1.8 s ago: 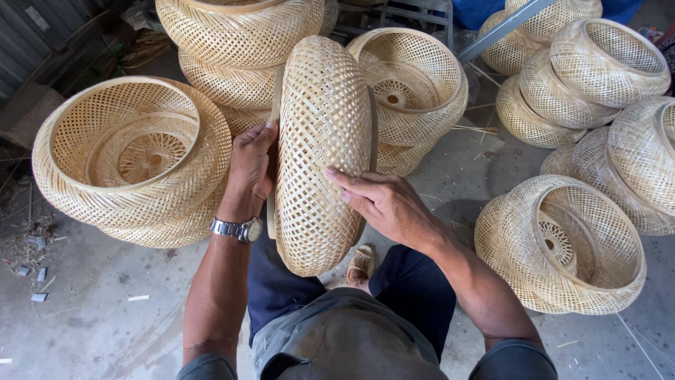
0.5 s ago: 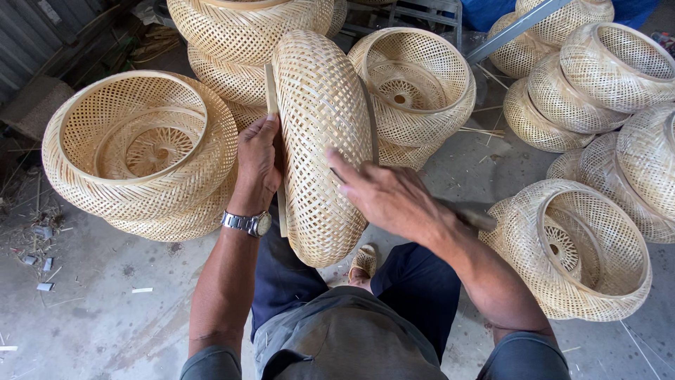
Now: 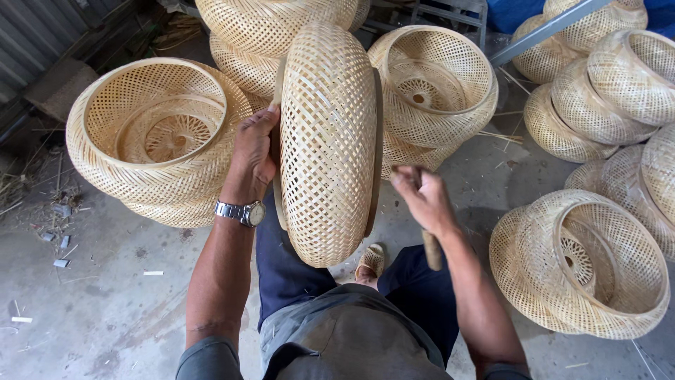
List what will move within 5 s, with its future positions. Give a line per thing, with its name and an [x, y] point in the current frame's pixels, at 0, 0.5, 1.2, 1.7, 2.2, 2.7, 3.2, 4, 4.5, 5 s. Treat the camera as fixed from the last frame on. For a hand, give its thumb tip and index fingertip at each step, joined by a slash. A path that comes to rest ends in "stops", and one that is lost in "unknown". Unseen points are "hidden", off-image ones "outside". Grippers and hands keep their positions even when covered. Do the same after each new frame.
woven bamboo lampshade: [328, 145] [321, 146] [338, 181] [348, 185] [371, 179] [380, 165] [378, 159] [379, 162] [370, 166] [371, 163]
knife with wooden handle: [427, 224] [391, 225] [404, 206] [407, 202] [434, 196] [451, 215] [506, 211] [506, 206] [476, 201] [444, 195]
left hand: [273, 106]/[286, 105] [266, 105]/[279, 106] [288, 130]/[313, 137] [291, 188]/[310, 185] [324, 183]/[340, 181] [336, 165]/[350, 167] [335, 151]/[349, 155] [336, 152]/[350, 157] [327, 151]/[342, 158] [331, 157]/[345, 161]
right hand: [395, 176]/[393, 171] [372, 192]/[372, 191] [388, 164]/[387, 167] [395, 159]/[394, 167] [426, 149]/[426, 157] [463, 156]/[435, 162] [422, 204]/[422, 162] [415, 203]/[399, 177] [431, 162]/[427, 141] [416, 188]/[418, 148]

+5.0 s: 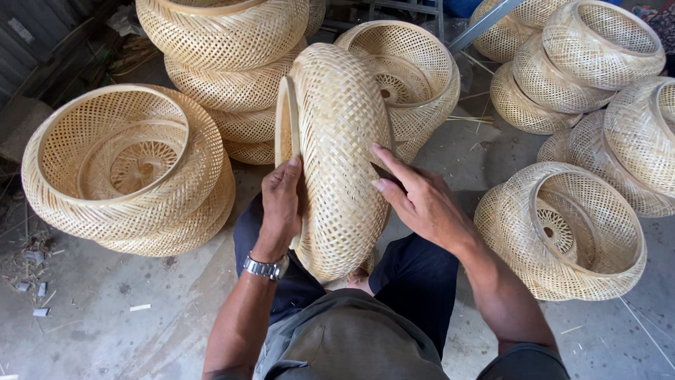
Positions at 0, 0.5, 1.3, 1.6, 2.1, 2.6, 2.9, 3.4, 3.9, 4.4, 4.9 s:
woven bamboo lampshade: [336, 161] [321, 150] [318, 147] [313, 143] [305, 143] [323, 153] [331, 156] [317, 149] [321, 162] [331, 187] [342, 185]
knife with wooden handle: [406, 186] [412, 202] [428, 232] [429, 234] [425, 237] [429, 225] [431, 220] [391, 232] [390, 222] [395, 215] [401, 202]
left hand: [294, 160]/[310, 162] [305, 168]/[320, 182] [306, 176]/[323, 188] [316, 178]/[330, 193] [316, 179]/[330, 185] [298, 165]/[314, 175] [285, 157]/[299, 156] [262, 140]/[278, 141] [266, 131]/[280, 131] [280, 135]/[292, 134] [282, 177]/[308, 175]
right hand: [378, 183]/[374, 142] [379, 178]/[380, 147] [385, 184]/[387, 149] [388, 183]/[390, 148] [381, 181]/[384, 148] [419, 150]/[427, 124] [407, 177]/[405, 180] [377, 193]/[369, 197] [373, 188]/[367, 189] [380, 175]/[376, 176] [386, 159]/[387, 165]

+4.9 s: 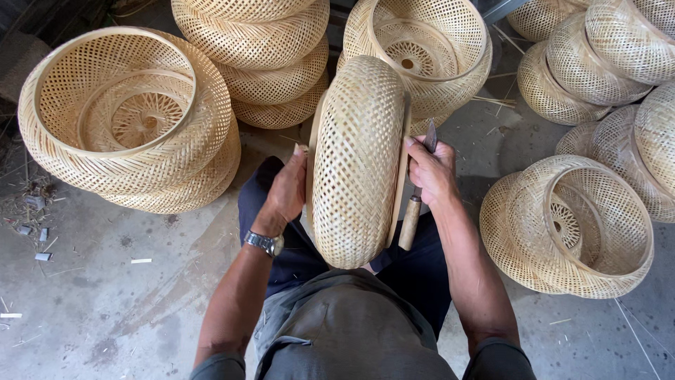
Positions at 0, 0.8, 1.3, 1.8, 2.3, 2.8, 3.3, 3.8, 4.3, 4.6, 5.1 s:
woven bamboo lampshade: [358, 163] [373, 136] [358, 123] [360, 129] [360, 131] [359, 142] [351, 133] [357, 127] [362, 125] [359, 128] [359, 133]
knife with wooden handle: [419, 187] [434, 190] [440, 192] [457, 210] [455, 211] [460, 207] [476, 219] [424, 209] [464, 203] stops
left hand: [296, 149]/[321, 149] [314, 157]/[331, 160] [293, 150]/[310, 155] [297, 158]/[313, 161] [298, 160]/[314, 162] [301, 159]/[315, 164] [287, 156]/[302, 162] [296, 137]/[313, 143] [310, 127]/[326, 132] [313, 127]/[328, 137] [314, 130]/[329, 141]
right hand: [408, 140]/[408, 146] [431, 144]/[423, 146] [418, 175]/[423, 138] [387, 189]/[402, 137] [390, 187]/[381, 150] [403, 187]/[402, 163] [427, 184]/[426, 151] [396, 199]/[397, 157] [384, 200]/[371, 153] [384, 196]/[368, 150] [385, 193]/[358, 167]

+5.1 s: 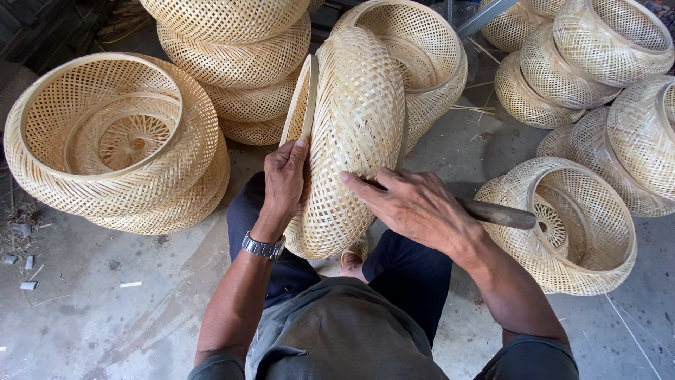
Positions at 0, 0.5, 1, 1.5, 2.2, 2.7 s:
knife with wooden handle: [451, 204] [423, 250] [437, 209] [440, 208] [440, 205] [421, 219]
left hand: [301, 142]/[317, 151] [299, 135]/[314, 147] [296, 127]/[312, 138] stops
right hand: [372, 200]/[344, 175] [345, 272]/[322, 267] [363, 206]/[348, 164] [364, 206]/[339, 173] [362, 206]/[339, 166] [342, 226]/[321, 214]

